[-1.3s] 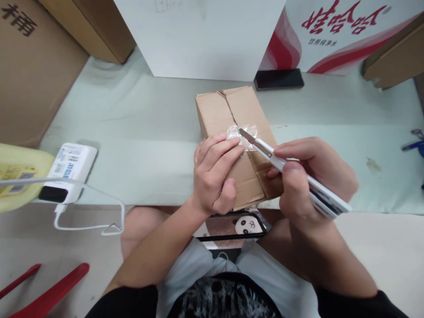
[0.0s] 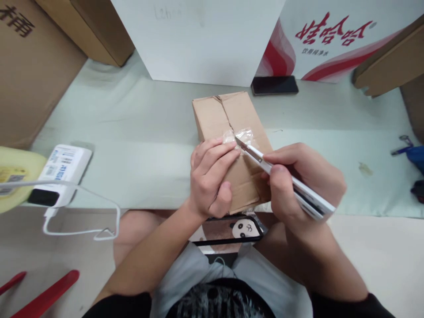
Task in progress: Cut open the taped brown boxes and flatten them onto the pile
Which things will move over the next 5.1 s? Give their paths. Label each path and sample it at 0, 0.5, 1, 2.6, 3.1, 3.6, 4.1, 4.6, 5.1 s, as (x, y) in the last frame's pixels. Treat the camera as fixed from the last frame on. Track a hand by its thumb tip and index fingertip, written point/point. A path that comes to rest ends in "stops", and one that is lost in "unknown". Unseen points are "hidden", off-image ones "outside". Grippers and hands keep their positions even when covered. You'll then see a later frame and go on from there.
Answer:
small taped brown cardboard box: (235, 148) (235, 148) (234, 148) (236, 148) (235, 148) (237, 148) (209, 119) (183, 113) (222, 123)
silver utility knife: (284, 178) (290, 183) (283, 180) (302, 202) (304, 205) (359, 179) (286, 137) (267, 139) hidden
left hand: (231, 186)/(245, 152) (231, 186)/(245, 152) (232, 184)/(244, 153) (230, 181)/(244, 152) (230, 180)/(242, 152) (229, 179)/(241, 151) (206, 152)/(205, 123) (145, 138)/(168, 131) unknown
right hand: (275, 164)/(264, 168) (283, 171)/(270, 173) (273, 167)/(261, 171) (284, 182)/(276, 186) (286, 192)/(280, 196) (301, 161)/(295, 156) (270, 145)/(282, 129) (248, 154)/(247, 148) (249, 164)/(252, 145)

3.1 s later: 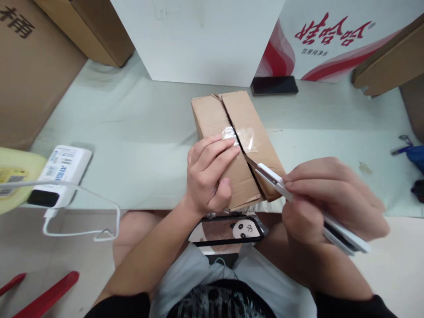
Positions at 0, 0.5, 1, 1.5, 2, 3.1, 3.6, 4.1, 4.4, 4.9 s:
small taped brown cardboard box: (236, 148) (237, 148) (210, 119) (183, 113) (223, 123) (222, 143) (221, 187) (220, 160) (222, 160) (229, 96)
silver utility knife: (305, 205) (360, 179) (287, 137) (267, 139) hidden hidden hidden hidden hidden hidden
left hand: (231, 180)/(243, 152) (229, 179)/(241, 151) (206, 152)/(206, 123) (145, 139)/(168, 132) unknown
right hand: (287, 192)/(281, 196) (301, 161)/(295, 156) (270, 145)/(282, 129) (249, 155)/(247, 148) (249, 164)/(253, 145) (296, 143)/(283, 138) (326, 184)/(282, 182) (265, 164)/(270, 120) (255, 155)/(277, 115) (273, 157)/(266, 148)

